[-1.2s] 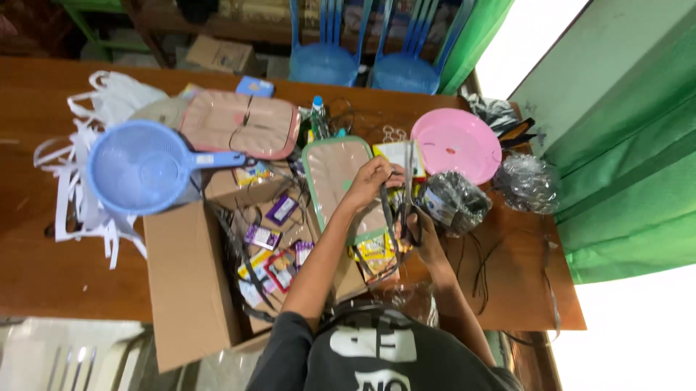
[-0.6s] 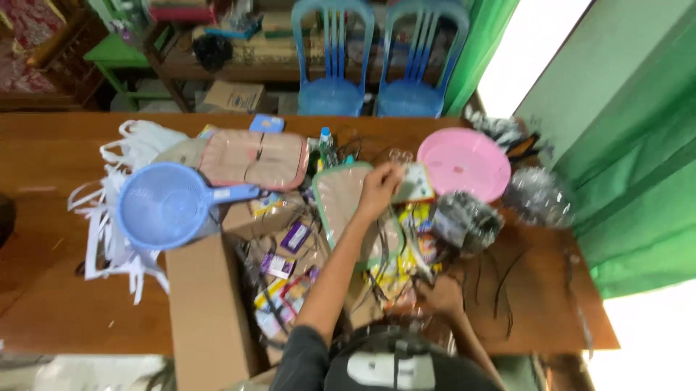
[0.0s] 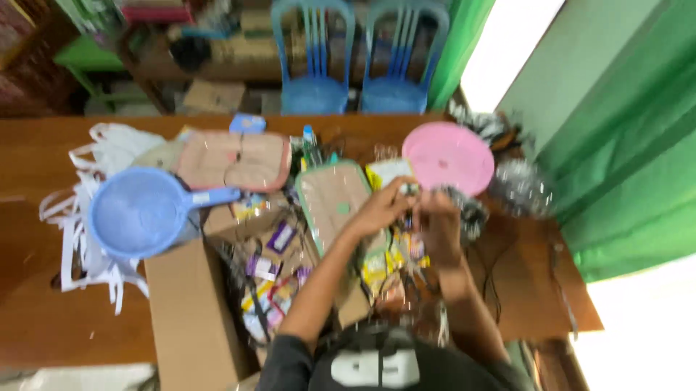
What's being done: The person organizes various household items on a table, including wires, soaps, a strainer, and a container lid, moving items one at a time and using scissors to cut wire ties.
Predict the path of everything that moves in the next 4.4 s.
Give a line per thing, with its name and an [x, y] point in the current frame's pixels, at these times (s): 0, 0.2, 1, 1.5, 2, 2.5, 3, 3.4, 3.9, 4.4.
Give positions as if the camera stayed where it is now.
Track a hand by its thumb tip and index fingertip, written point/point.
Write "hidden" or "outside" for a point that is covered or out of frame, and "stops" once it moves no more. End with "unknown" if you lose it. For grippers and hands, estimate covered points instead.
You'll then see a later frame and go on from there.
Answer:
black plastic tie strip: [412, 192] [432, 169] [321, 168] [385, 196] [362, 189] [360, 192] [366, 193] [341, 188] [326, 193] [350, 200]
left hand: [413, 202]/[416, 189] [369, 188]/[370, 187] [351, 180]/[346, 170] [386, 237]/[389, 226] [352, 172]/[356, 164] [356, 172]/[361, 165] [360, 182]/[365, 184] [285, 174]/[295, 178] [341, 187]/[340, 172] [337, 194]/[351, 199]
right hand: [428, 202]/[427, 212] [502, 181]/[498, 179] [439, 203]/[452, 188] [383, 194]/[372, 191] [369, 218]/[362, 217] [364, 217]/[367, 207] [370, 186]/[367, 185] [410, 168]/[403, 173] [375, 157]/[370, 163] [415, 149]/[408, 154]

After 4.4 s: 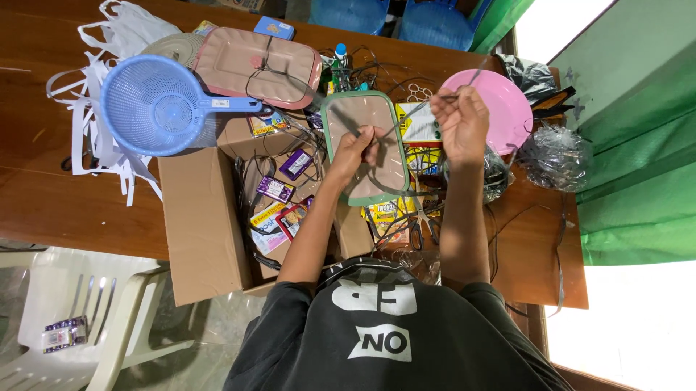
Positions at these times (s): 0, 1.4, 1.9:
black plastic tie strip: [381, 137] [372, 122] [362, 134]
left hand: [367, 128]/[380, 136] [343, 124]/[343, 116] [332, 125]/[343, 130]
right hand: [468, 89]/[458, 95] [426, 112]/[417, 115] [458, 119]/[451, 123]

